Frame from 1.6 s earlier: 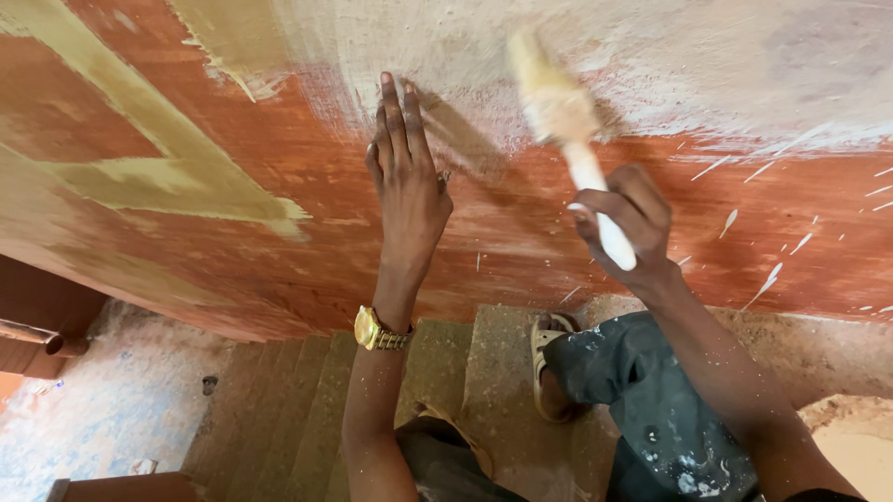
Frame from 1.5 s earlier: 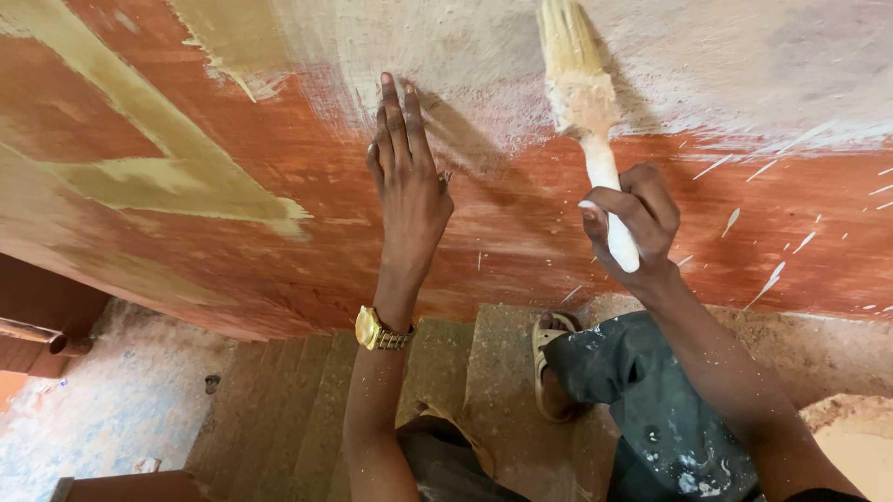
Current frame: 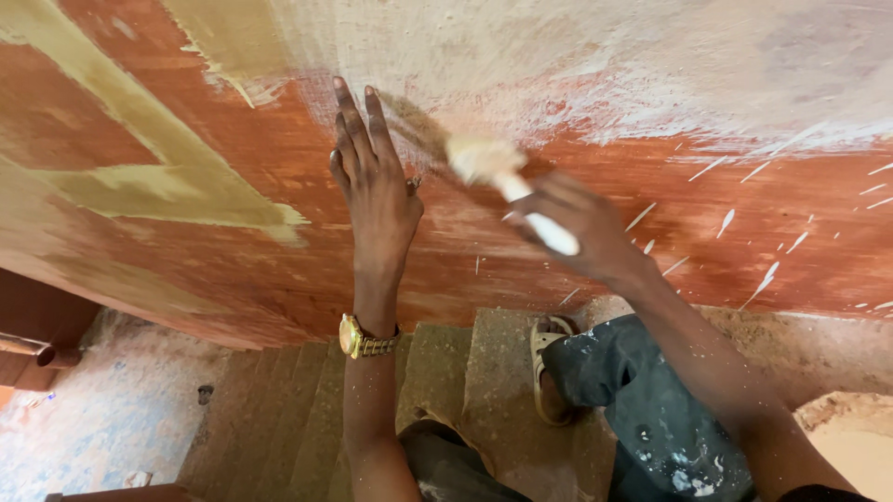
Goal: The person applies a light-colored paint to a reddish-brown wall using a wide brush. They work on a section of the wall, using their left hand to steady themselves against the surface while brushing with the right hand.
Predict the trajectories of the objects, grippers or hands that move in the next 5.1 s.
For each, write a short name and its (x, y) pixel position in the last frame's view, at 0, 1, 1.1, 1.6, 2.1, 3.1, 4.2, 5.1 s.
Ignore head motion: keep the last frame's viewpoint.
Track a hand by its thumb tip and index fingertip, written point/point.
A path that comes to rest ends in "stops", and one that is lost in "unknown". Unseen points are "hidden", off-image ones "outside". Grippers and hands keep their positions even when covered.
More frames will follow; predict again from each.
wide paintbrush with white handle: (501, 173) (521, 226) (535, 207) (529, 202) (526, 193) (582, 146) (569, 149) (606, 142)
left hand: (383, 180)/(367, 94) (409, 181)/(397, 94) (413, 182)/(398, 95) (403, 182)/(398, 93) (417, 182)/(400, 91) (440, 185)/(411, 91) (433, 183)/(400, 90) (439, 185)/(403, 93)
right hand: (518, 230)/(521, 217) (541, 262)/(543, 250) (561, 250)/(559, 243) (558, 249)/(564, 243) (549, 243)/(553, 238) (585, 216)/(588, 213) (564, 221)/(568, 213) (606, 198)/(629, 173)

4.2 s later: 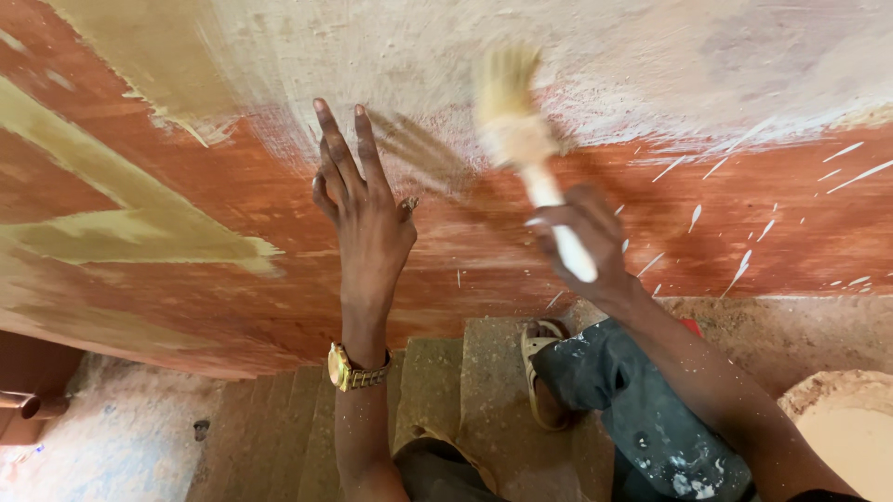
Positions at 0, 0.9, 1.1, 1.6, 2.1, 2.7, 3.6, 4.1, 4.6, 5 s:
wide paintbrush with white handle: (530, 159) (565, 149) (521, 168) (518, 167) (503, 181) (483, 219) (559, 152) (569, 149) (483, 188) (442, 216)
left hand: (401, 202)/(355, 115) (408, 204)/(358, 118) (408, 206)/(361, 120) (411, 205)/(361, 120) (398, 205)/(359, 120) (396, 196)/(356, 117) (408, 208)/(367, 123) (417, 207)/(369, 121) (400, 211)/(350, 127) (389, 207)/(318, 130)
right hand: (533, 230)/(536, 222) (572, 205)/(591, 178) (534, 224)/(547, 197) (533, 226)/(542, 196) (527, 240)/(536, 209) (511, 251)/(506, 222) (560, 213)/(562, 197) (585, 214)/(583, 190) (508, 218)/(507, 212) (456, 232)/(460, 225)

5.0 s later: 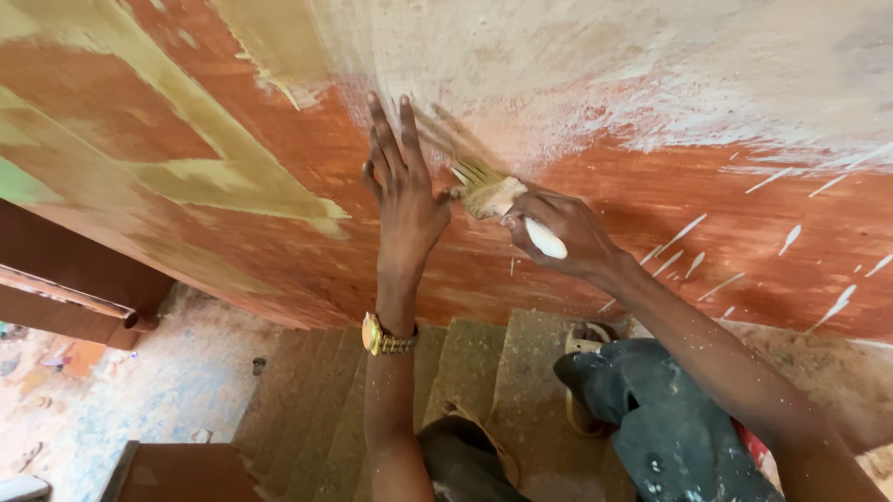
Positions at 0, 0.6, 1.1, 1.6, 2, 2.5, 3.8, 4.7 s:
wide paintbrush with white handle: (505, 204) (515, 200) (514, 197) (521, 205) (520, 205) (519, 205) (530, 169) (534, 141)
left hand: (455, 187)/(400, 104) (433, 186)/(397, 123) (429, 172)/(417, 153) (458, 186)/(409, 112) (451, 190)/(413, 112) (448, 189)/(410, 105) (453, 182)/(411, 104) (436, 181)/(409, 102)
right hand: (516, 221)/(521, 215) (520, 227)/(526, 209) (523, 227)/(536, 214) (535, 234)/(546, 219) (534, 233)/(543, 218) (531, 236)/(532, 209) (543, 197)/(545, 190) (523, 194)/(531, 177)

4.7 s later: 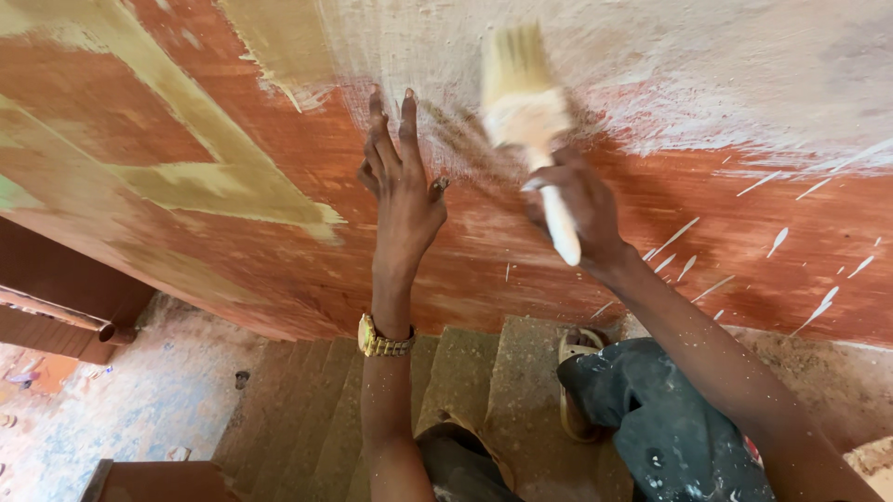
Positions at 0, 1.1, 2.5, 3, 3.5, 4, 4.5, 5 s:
wide paintbrush with white handle: (534, 141) (541, 111) (488, 172) (478, 190) (507, 160) (529, 138) (513, 150) (497, 163)
left hand: (433, 182)/(408, 100) (408, 185)/(397, 98) (386, 195)/(384, 103) (388, 190)/(389, 104) (390, 191)/(393, 104) (395, 187)/(393, 100) stops
right hand: (523, 195)/(532, 177) (526, 172)/(537, 156) (494, 221)/(499, 197) (494, 234)/(484, 211) (512, 200)/(513, 180) (538, 176)/(548, 158) (528, 188)/(536, 165) (511, 187)/(519, 169)

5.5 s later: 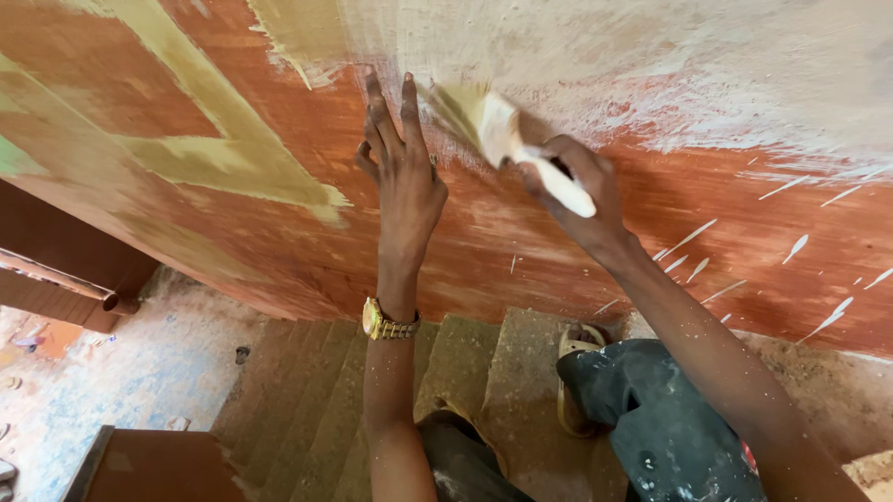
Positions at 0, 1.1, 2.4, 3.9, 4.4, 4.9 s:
wide paintbrush with white handle: (512, 144) (542, 128) (539, 193) (598, 163) (568, 167) (567, 174)
left hand: (404, 173)/(406, 81) (408, 171)/(412, 75) (413, 175)/(431, 76) (448, 171)/(449, 75) (435, 172)/(451, 68) (447, 170)/(458, 71)
right hand: (524, 173)/(537, 155) (549, 168)/(563, 154) (551, 200)/(561, 195) (616, 190)/(621, 186) (588, 192)/(589, 191) (593, 192)/(593, 188)

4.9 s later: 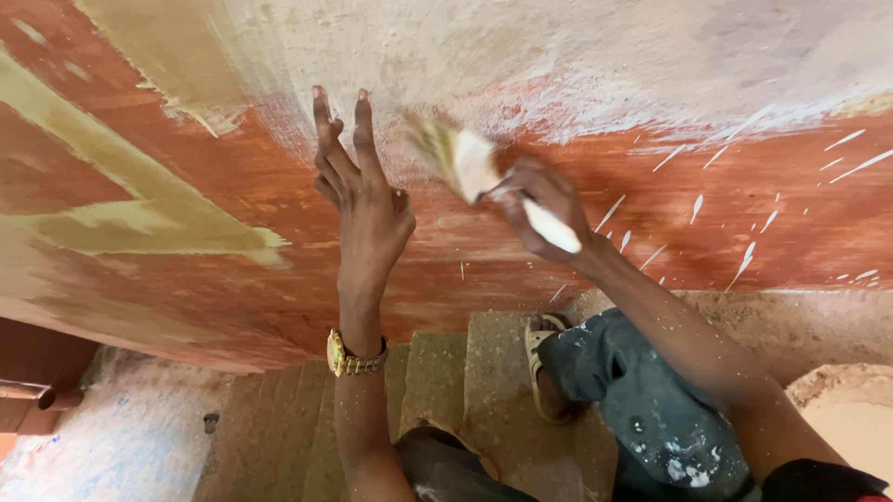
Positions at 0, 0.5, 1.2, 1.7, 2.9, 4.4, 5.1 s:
wide paintbrush with white handle: (487, 177) (480, 204) (564, 141) (569, 142) (593, 145) (527, 146) (554, 147)
left hand: (377, 194)/(362, 102) (383, 200)/(381, 103) (394, 194)/(384, 106) (417, 187)/(388, 106) (401, 183)/(380, 107) (377, 192)/(374, 104) (386, 185)/(366, 105)
right hand: (514, 189)/(514, 186) (502, 208)/(504, 206) (573, 178)/(570, 174) (582, 177)/(581, 171) (577, 192)/(583, 181) (529, 204)/(530, 188) (558, 185)/(560, 176)

